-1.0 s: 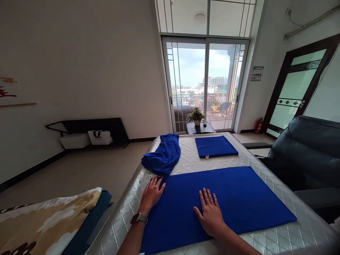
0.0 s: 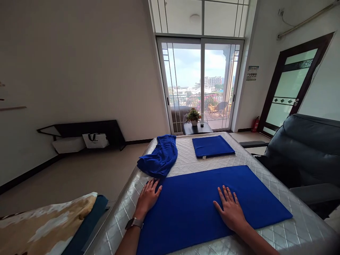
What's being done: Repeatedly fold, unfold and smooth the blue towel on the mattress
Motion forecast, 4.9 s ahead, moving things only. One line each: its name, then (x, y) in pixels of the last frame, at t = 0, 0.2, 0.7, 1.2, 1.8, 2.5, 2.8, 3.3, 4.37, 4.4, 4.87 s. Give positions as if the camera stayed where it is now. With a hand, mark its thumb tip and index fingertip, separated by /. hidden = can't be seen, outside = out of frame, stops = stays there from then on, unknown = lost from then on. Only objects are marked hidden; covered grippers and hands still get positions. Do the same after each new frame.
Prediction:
right hand: (214, 201)/(219, 188) (219, 199)/(225, 187) (235, 195)/(242, 184) (249, 192)/(256, 183) (259, 190)/(269, 184) (154, 234)/(163, 211) (143, 235)/(154, 211) (155, 233)/(164, 210) (227, 209)/(232, 195) (229, 209)/(234, 195) (251, 206)/(258, 194)

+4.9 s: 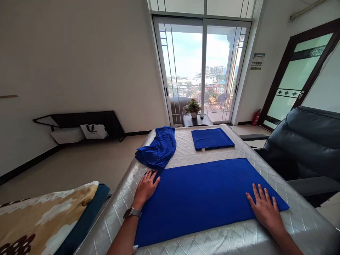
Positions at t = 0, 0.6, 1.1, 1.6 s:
right hand: (248, 197)/(255, 186) (262, 192)/(269, 185) (247, 158)/(245, 156) (246, 158)/(243, 157)

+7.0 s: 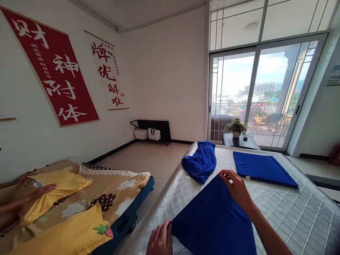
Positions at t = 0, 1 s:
blue towel: (217, 221) outside
left hand: (170, 226)/(173, 221) (316, 221)/(325, 215)
right hand: (221, 175)/(219, 174) outside

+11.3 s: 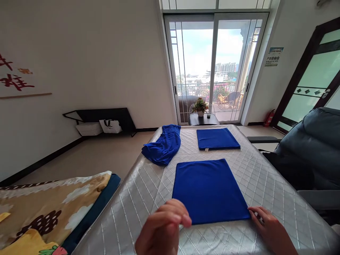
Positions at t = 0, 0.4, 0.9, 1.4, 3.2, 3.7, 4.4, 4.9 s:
left hand: (165, 227)/(174, 223) (237, 201)/(238, 203) (237, 205)/(235, 191) (234, 205)/(230, 187) (185, 213)/(181, 197) (185, 213)/(180, 197) (183, 214)/(178, 198) (235, 200)/(231, 184)
right hand: (250, 212)/(248, 210) (233, 185)/(227, 179) (232, 188)/(229, 179) (233, 197)/(229, 185) unknown

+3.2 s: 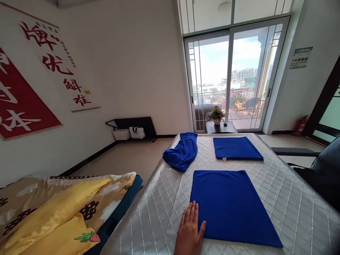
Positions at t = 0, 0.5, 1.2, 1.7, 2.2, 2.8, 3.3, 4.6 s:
left hand: (202, 220)/(198, 203) (203, 220)/(198, 203) (200, 221)/(195, 204) (258, 215)/(253, 197) (231, 208)/(222, 192) (205, 207)/(198, 192) (204, 207)/(197, 192) (207, 186)/(199, 177)

